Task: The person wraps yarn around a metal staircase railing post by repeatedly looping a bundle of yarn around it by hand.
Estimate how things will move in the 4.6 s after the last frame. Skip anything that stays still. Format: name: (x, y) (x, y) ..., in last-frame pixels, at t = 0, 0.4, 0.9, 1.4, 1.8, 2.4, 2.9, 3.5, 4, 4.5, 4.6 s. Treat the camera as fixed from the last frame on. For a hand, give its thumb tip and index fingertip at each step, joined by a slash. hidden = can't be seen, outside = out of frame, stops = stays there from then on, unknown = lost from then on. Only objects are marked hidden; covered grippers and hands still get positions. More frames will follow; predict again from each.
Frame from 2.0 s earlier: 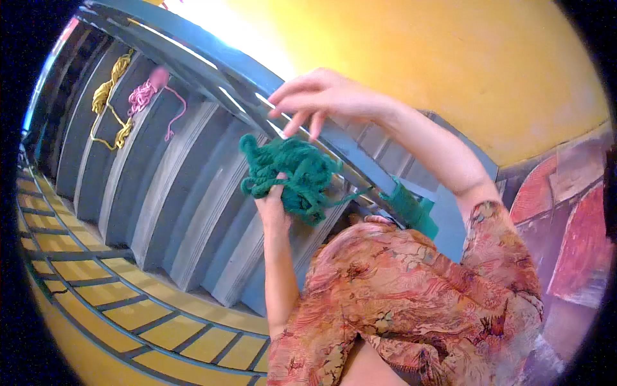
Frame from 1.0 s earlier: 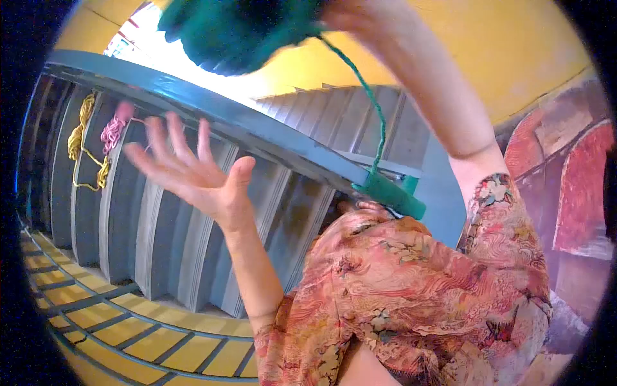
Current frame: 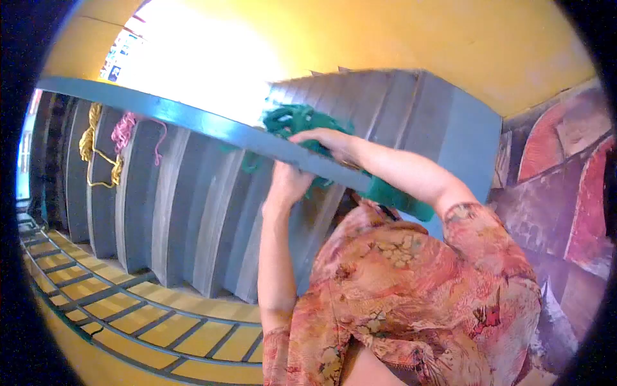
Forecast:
green yarn bundle: (297, 125) (317, 36) (174, 260) (266, 152) (314, 99) (151, 294) (192, 261) (291, 122) (135, 203) (166, 359) (170, 361)
left hand: (316, 164)/(308, 141) (245, 162)/(168, 146) (153, 260)/(154, 250) (298, 162)/(278, 150) (266, 179)/(224, 161) (139, 319)/(137, 316) (182, 251)/(190, 241) (306, 150)/(296, 133) (165, 176)/(153, 152) (160, 339)/(155, 344) (164, 338)/(159, 342)
right hand: (291, 131)/(280, 142) outside/(299, 5) (281, 69)/(274, 76) (278, 147)/(274, 157) (304, 85)/(300, 72) (276, 66)/(270, 71) (309, 125)/(308, 132) (304, 120)/(296, 124) (149, 220)/(135, 169) (280, 93)/(280, 98) (282, 98)/(282, 104)

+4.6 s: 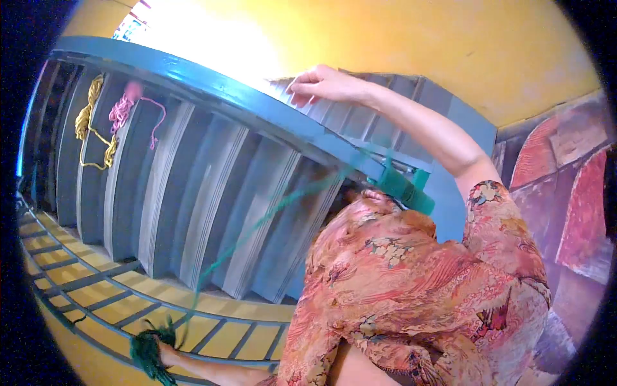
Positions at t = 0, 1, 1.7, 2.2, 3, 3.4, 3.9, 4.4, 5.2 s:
green yarn bundle: (152, 352) (340, 60) (176, 359) (214, 286) (169, 384) outside outside (234, 223) (289, 111)
left hand: (147, 327)/(142, 331) (269, 151)/(214, 124) (158, 349)/(157, 346) (202, 290)/(206, 278) outside/(147, 384) outside outside/(176, 367) (223, 252)/(226, 185) (306, 128)/(300, 113)
right hand: (289, 86)/(288, 92) (319, 43)/(316, 47) (372, 95)/(362, 90) (378, 137)/(377, 131) (302, 317)/(276, 311) (292, 314)/(266, 307) (317, 204)/(319, 197) (233, 216)/(232, 205) (304, 135)/(292, 116)

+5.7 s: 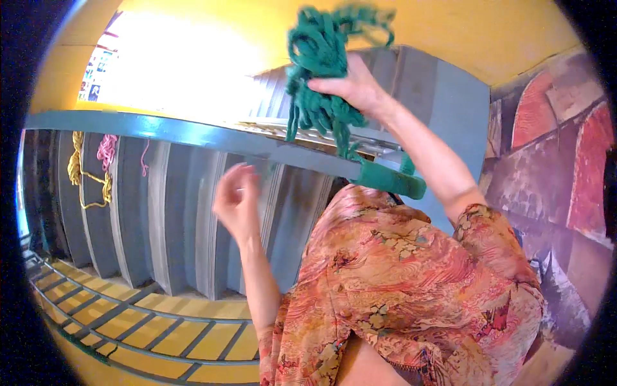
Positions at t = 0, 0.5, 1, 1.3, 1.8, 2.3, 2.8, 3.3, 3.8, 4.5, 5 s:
green yarn bundle: (323, 66) (166, 209) (200, 226) (273, 114) (275, 88) (173, 244) (289, 128) (255, 63) (160, 309) (307, 102) (159, 200)
left hand: (261, 173)/(239, 157) (162, 219)/(161, 200) (199, 217)/(198, 208) (296, 132)/(280, 117) (274, 156)/(213, 129) (157, 241)/(159, 226) (306, 146)/(281, 134) (250, 153)/(197, 140) (148, 300)/(148, 297) (272, 157)/(266, 146) (162, 219)/(163, 192)
right hand: (308, 86)/(302, 71) (221, 164)/(220, 154) (296, 109)/(296, 121) (287, 121)/(279, 136) (290, 106)/(272, 76) (253, 118)/(243, 117) (300, 146)/(292, 142) (273, 120)/(260, 84) (339, 61)/(336, 63) (313, 101)/(305, 99) (186, 222)/(180, 207)

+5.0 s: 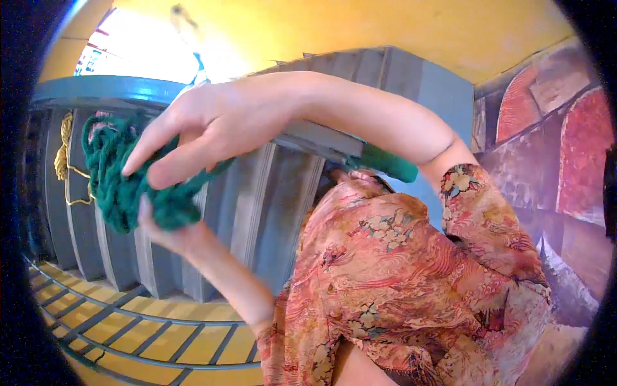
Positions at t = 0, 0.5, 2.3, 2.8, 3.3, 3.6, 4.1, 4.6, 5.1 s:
green yarn bundle: (135, 174) (168, 349) (232, 380) (233, 347) (237, 303) (217, 253) (210, 148) (270, 90) (103, 256)
left hand: (137, 202)/(141, 176) (157, 347)/(155, 342) outside unknown
right hand: (155, 171)/(153, 172) (345, 107)/(349, 131) (282, 87)/(263, 66) unknown

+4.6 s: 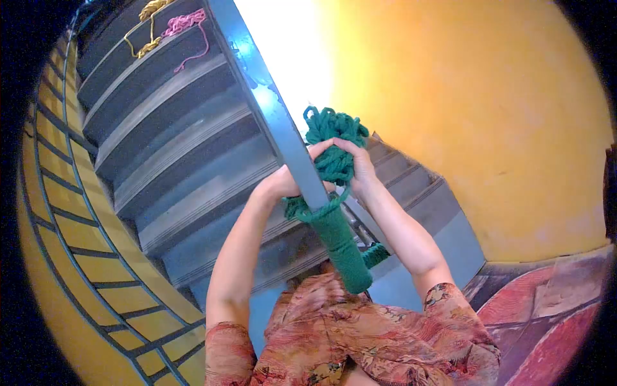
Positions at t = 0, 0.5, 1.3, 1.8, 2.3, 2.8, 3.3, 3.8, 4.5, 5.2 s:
green yarn bundle: (334, 145) (133, 143) (326, 157) (188, 150) (148, 225) (350, 156) (182, 217) (289, 176) (297, 154) (328, 155)
left hand: (323, 180)/(330, 140) (168, 136)/(136, 123) (311, 147)/(328, 141) (236, 154)/(155, 123) (123, 216)/(121, 212) (288, 176)/(286, 162) (151, 213)/(109, 172) (301, 184)/(298, 169) (226, 264)/(116, 182) (314, 180)/(307, 155)
right hand: (339, 136)/(338, 131) (121, 222)/(127, 144) (332, 154)/(325, 151) (186, 169)/(194, 96) (328, 142)/(322, 145) (356, 151)/(342, 145) (130, 282)/(112, 170) (327, 156)/(311, 161) (219, 149)/(233, 75) (326, 165)/(310, 164)

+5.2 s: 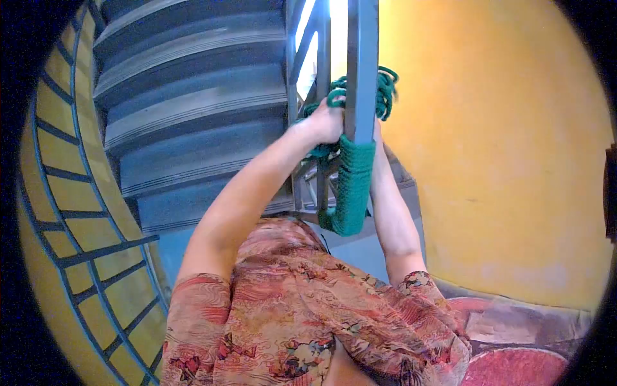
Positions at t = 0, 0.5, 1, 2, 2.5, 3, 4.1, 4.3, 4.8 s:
green yarn bundle: (366, 98) (444, 69) (176, 52) (539, 42) (542, 68) (542, 9) (307, 46) (383, 37) (538, 159)
left hand: (347, 113)/(349, 92) (283, 56)/(268, 25) (190, 31)/(177, 29) (323, 139)/(318, 117) (231, 50)/(235, 50) (177, 43)/(171, 35) outside/(318, 14) (292, 17)/outside (322, 90)/(322, 77)
right hand: (363, 104)/(348, 100) (456, 57)/(451, 45) (401, 47)/(387, 36) (557, 45)/(549, 32) (568, 71)/(559, 60) unknown

